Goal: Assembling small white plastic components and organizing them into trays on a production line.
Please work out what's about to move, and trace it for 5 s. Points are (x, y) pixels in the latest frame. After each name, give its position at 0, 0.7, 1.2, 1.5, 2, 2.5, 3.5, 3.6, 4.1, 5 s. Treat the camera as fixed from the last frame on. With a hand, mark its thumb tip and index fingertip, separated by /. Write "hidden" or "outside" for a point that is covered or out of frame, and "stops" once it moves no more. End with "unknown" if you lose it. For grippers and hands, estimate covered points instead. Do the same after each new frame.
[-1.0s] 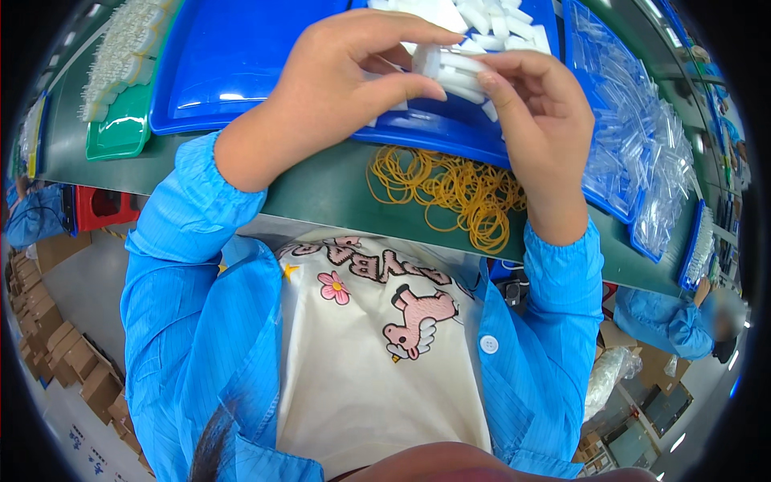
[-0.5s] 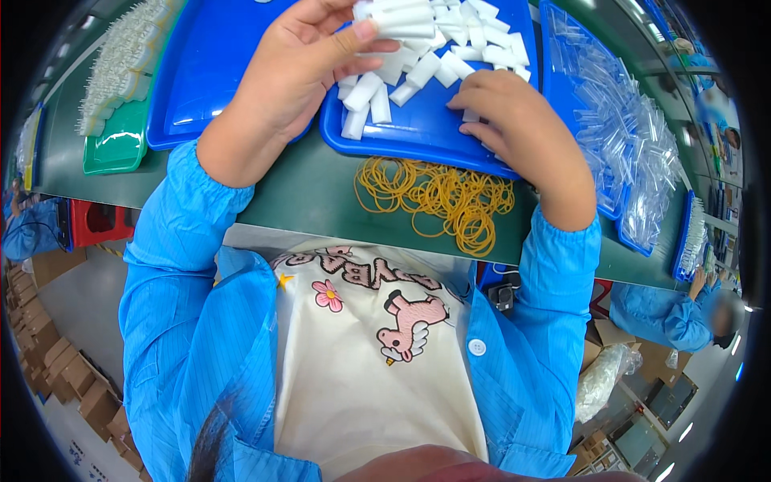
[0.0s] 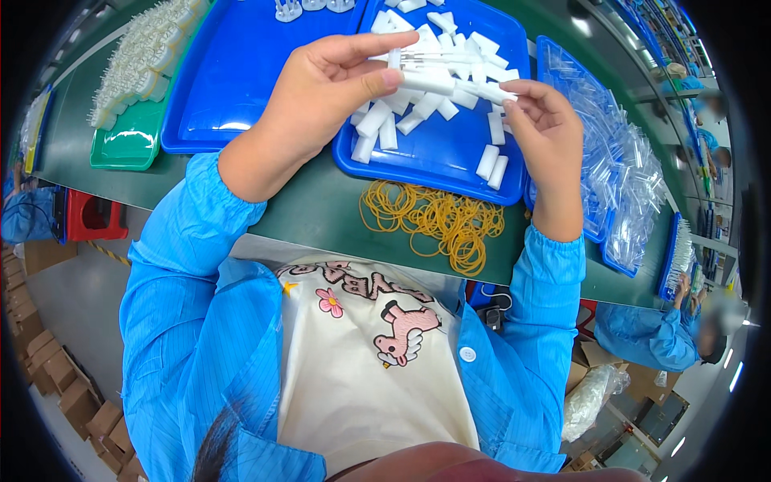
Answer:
white plastic pronged holder: (400, 67) (416, 95) (418, 103) (406, 79) (409, 84) (413, 97) (415, 99) (399, 76) (402, 80) (409, 87)
small white sleeve: (494, 93) (489, 101) (449, 102) hidden hidden hidden hidden hidden hidden hidden
small white sleeve: (487, 161) (487, 161) (487, 161) (485, 155) (477, 119) (490, 99) hidden hidden hidden hidden
small white sleeve: (498, 171) (498, 171) (498, 171) (498, 171) (498, 171) (498, 171) (498, 171) (498, 171) (482, 146) (496, 92)
left hand: (401, 79)/(415, 43) (407, 108)/(432, 74) (409, 120)/(430, 93) (404, 99)/(418, 66) (404, 103)/(421, 73) (400, 111)/(419, 81) (413, 121)/(428, 89) (405, 97)/(415, 60) (400, 95)/(413, 70) (405, 101)/(418, 67)
right hand: (507, 106)/(507, 89) (503, 112)/(508, 95) (478, 116)/(474, 106) (475, 162)/(494, 150) (485, 123)/(491, 111) (504, 106)/(513, 92) (488, 122)/(491, 116) (496, 140)/(508, 128) (483, 153)/(482, 139) (503, 107)/(506, 89)

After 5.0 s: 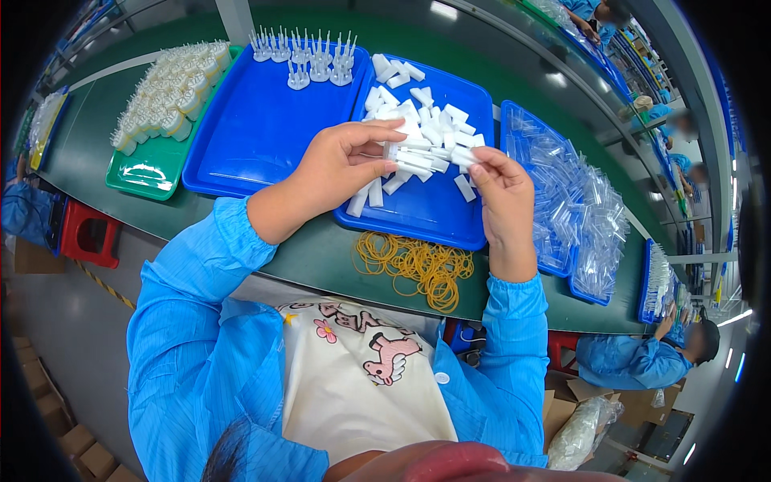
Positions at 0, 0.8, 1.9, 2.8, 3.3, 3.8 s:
white plastic pronged holder: (396, 155) (400, 161) (405, 173) (389, 150) (385, 180) (337, 247)
small white sleeve: (465, 157) (450, 165) hidden hidden hidden hidden
clear plastic tube: hidden hidden hidden hidden (513, 218) (424, 235)
left hand: (393, 167)/(404, 138) (392, 176)/(412, 145) (394, 199)/(412, 163) (389, 160)/(402, 138) (385, 184)/(403, 160) (335, 255)/(349, 228)
right hand: (472, 169)/(475, 153) (453, 182)/(457, 159) (438, 189)/(446, 182) (542, 212)/(546, 206) (524, 224)/(528, 209) (441, 246)/(439, 228)

